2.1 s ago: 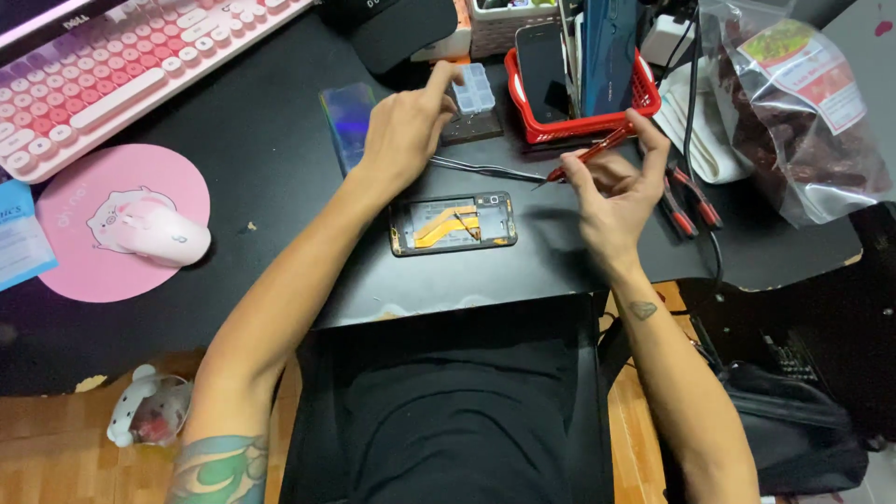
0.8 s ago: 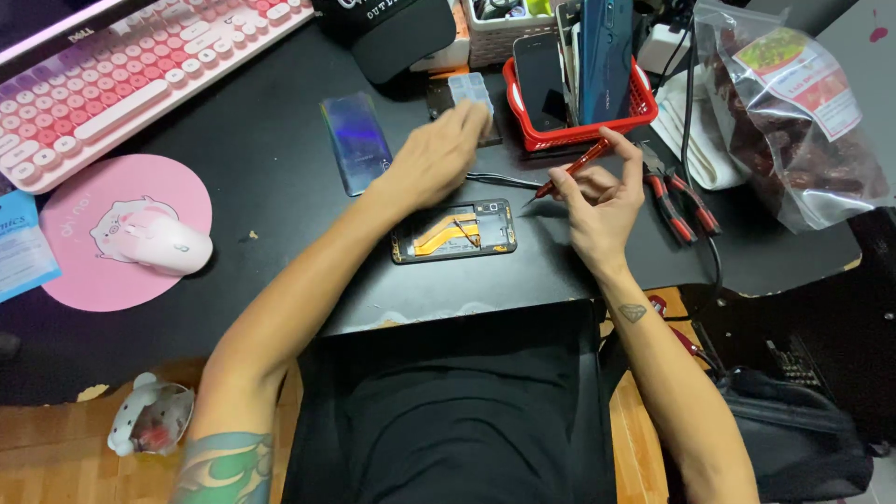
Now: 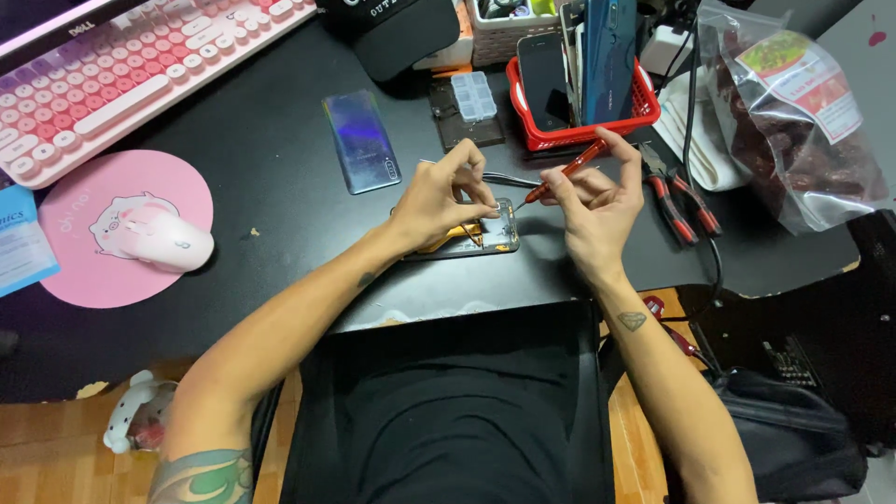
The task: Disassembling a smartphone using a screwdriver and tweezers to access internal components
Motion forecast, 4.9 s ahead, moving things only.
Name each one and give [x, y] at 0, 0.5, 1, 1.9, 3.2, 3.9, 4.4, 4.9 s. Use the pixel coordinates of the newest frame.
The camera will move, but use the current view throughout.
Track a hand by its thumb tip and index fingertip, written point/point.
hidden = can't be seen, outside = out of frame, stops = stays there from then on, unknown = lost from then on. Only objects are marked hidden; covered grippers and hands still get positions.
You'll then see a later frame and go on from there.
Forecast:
red precision screwdriver: [566, 171] [561, 174] [568, 171] [576, 169] [571, 186] [553, 198] [539, 203] [531, 210]
left hand: [498, 216]/[480, 181] [500, 217]/[498, 174] [496, 194]/[499, 176] [500, 222]/[490, 205] [507, 221]/[491, 202] [508, 232]/[496, 208] [493, 241]/[489, 214] [498, 250]/[492, 215]
right hand: [549, 171]/[602, 129] [543, 175]/[602, 133] [549, 166]/[613, 128] [559, 166]/[617, 128] [548, 186]/[619, 149] [534, 203]/[595, 169] [522, 210]/[571, 175] [517, 214]/[554, 181]

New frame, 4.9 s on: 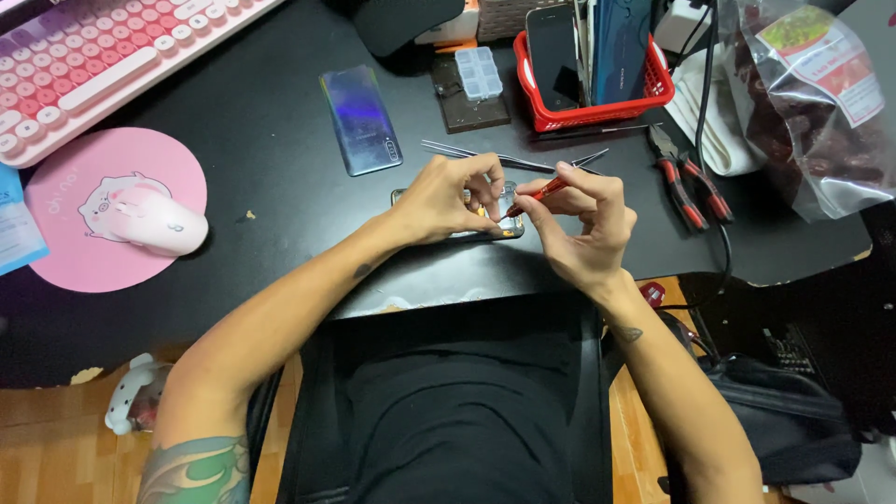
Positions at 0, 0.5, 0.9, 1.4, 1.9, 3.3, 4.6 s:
red precision screwdriver: [538, 195] [537, 195] [531, 197] [519, 202] [516, 202] [506, 203] [506, 201]
left hand: [501, 236]/[496, 200] [502, 236]/[497, 198] [504, 240]/[498, 200] [497, 242]/[498, 205] [469, 230]/[496, 190] [476, 230]/[486, 206] [477, 232]/[482, 208]
right hand: [523, 199]/[563, 165] [524, 201]/[562, 164] [521, 201]/[552, 165] [507, 207]/[524, 179] [508, 205]/[526, 174] [494, 221]/[514, 169] [488, 223]/[508, 165]

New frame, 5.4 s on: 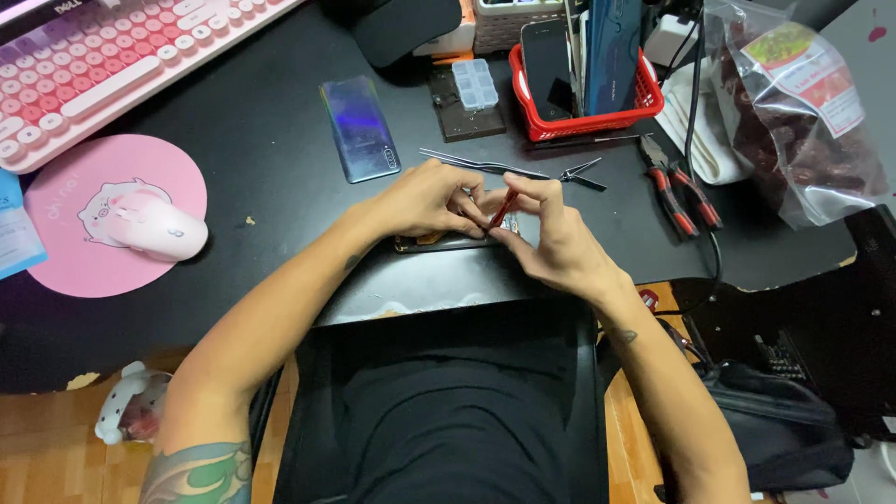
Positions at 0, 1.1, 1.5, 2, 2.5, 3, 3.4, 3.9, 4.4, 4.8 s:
left hand: [477, 237]/[480, 214] [477, 240]/[481, 218] [479, 240]/[482, 216] [481, 241]/[484, 219] [480, 241]/[480, 219] [479, 242]/[480, 220] [477, 239]/[480, 218] [478, 237]/[478, 215] [481, 238]/[480, 218] [476, 152]/[487, 129]
right hand: [498, 234]/[507, 180] [496, 238]/[509, 179] [496, 239]/[501, 185] [500, 236]/[504, 185] [496, 232]/[504, 184] [499, 234]/[507, 180] [491, 232]/[506, 182] [486, 231]/[502, 184] [486, 226]/[511, 181] [485, 218]/[510, 173]

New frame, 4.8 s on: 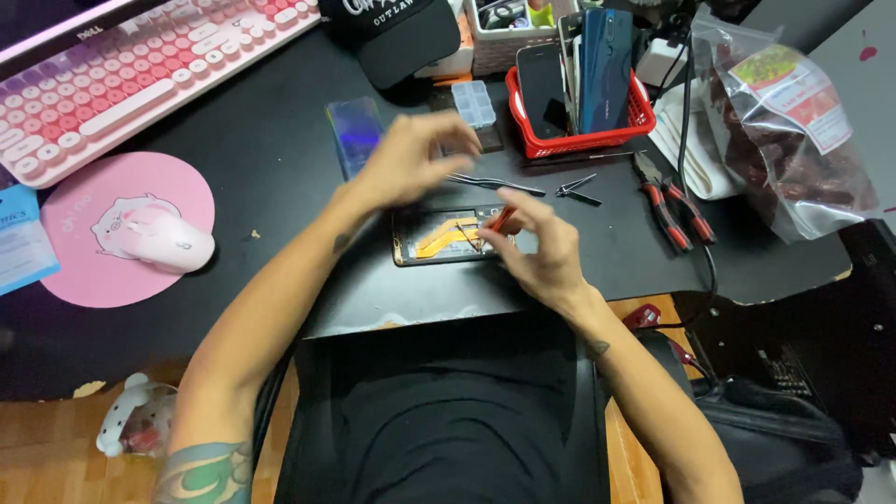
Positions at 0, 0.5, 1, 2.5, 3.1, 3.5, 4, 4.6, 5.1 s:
red precision screwdriver: [500, 220] [539, 191] [539, 188] [554, 193] [544, 203] [540, 205] [530, 213] stops
left hand: [472, 168]/[482, 147] [444, 146]/[459, 125] [438, 135]/[459, 121] [504, 242]/[506, 187] [507, 244]/[508, 186] [508, 239]/[508, 193] [505, 251]/[508, 218] [510, 255]/[520, 217] [485, 255]/[516, 195]
right hand: [482, 231]/[504, 188] [517, 196]/[564, 155] [518, 191]/[562, 151] [526, 195]/[587, 154] [524, 203]/[569, 169] [521, 204]/[559, 172] [509, 217]/[536, 183] stops

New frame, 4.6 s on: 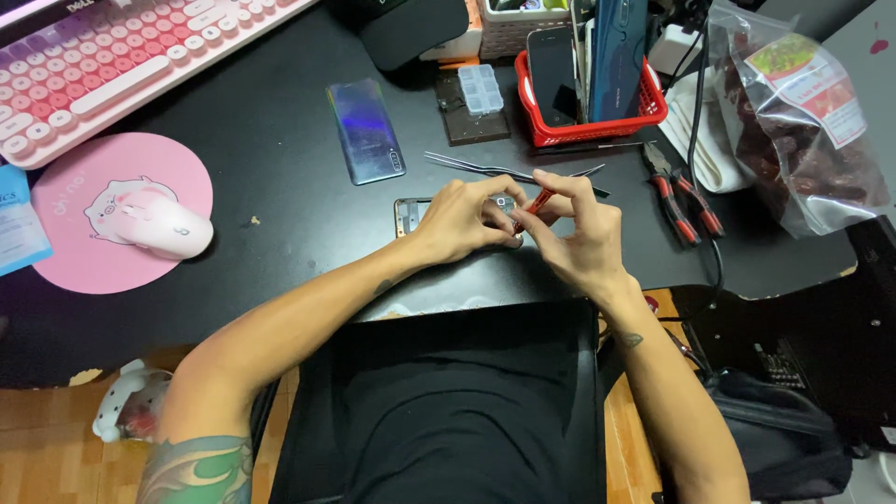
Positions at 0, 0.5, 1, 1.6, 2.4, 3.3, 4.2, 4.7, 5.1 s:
red precision screwdriver: [533, 206] [534, 205] [532, 207] [527, 206] [565, 185] [609, 173] [585, 170] [571, 178] [580, 174]
left hand: [516, 246]/[527, 208] [491, 246]/[525, 185] [493, 251]/[527, 184] [491, 249]/[524, 189] [499, 251]/[517, 198] [538, 234]/[523, 217] [516, 229]/[506, 182] [517, 234]/[518, 194] [517, 218]/[510, 210]
right hand: [517, 211]/[535, 176] [518, 206]/[541, 173] [515, 209]/[538, 175] [510, 217]/[528, 171] [542, 196]/[598, 134] [587, 164]/[654, 115] [575, 165]/[623, 110] [554, 178]/[604, 123] [568, 169]/[617, 118]

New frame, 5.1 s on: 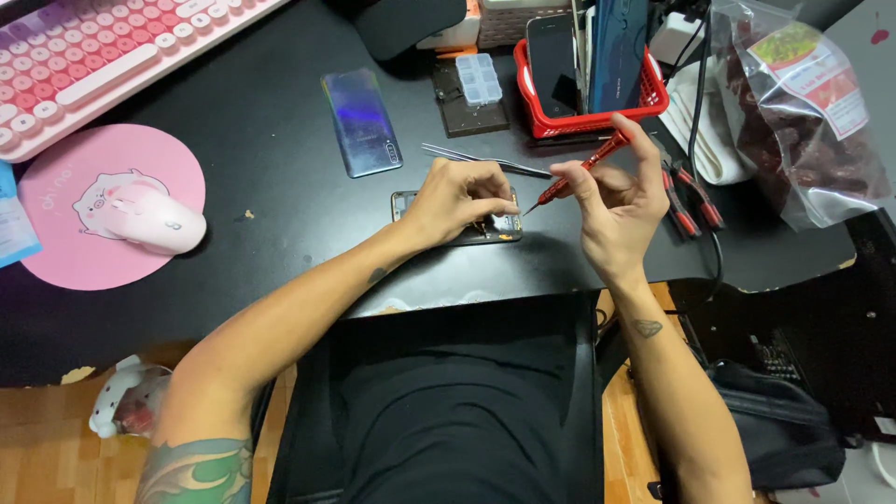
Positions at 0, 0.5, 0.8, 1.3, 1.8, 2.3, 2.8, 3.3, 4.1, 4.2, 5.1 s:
red precision screwdriver: [581, 167] [568, 175] [561, 177] [553, 179] [536, 229] [518, 232] [522, 228] [522, 221] [541, 228] stops
left hand: [516, 212]/[510, 203] [499, 179]/[507, 175] [506, 242]/[510, 200] [501, 248]/[515, 191] [495, 233]/[502, 188] [494, 231]/[495, 188] [493, 232]/[494, 189] [494, 231]/[494, 189] [502, 254]/[501, 197] stops
right hand: [569, 162]/[619, 109] [554, 171]/[592, 120] [547, 175]/[582, 127] [545, 176]/[576, 136] [523, 226]/[519, 221] [526, 227]/[519, 227] [530, 234]/[523, 230] [525, 228]/[522, 218] [528, 235]/[529, 232] [530, 238]/[531, 234] [533, 231]/[534, 233]

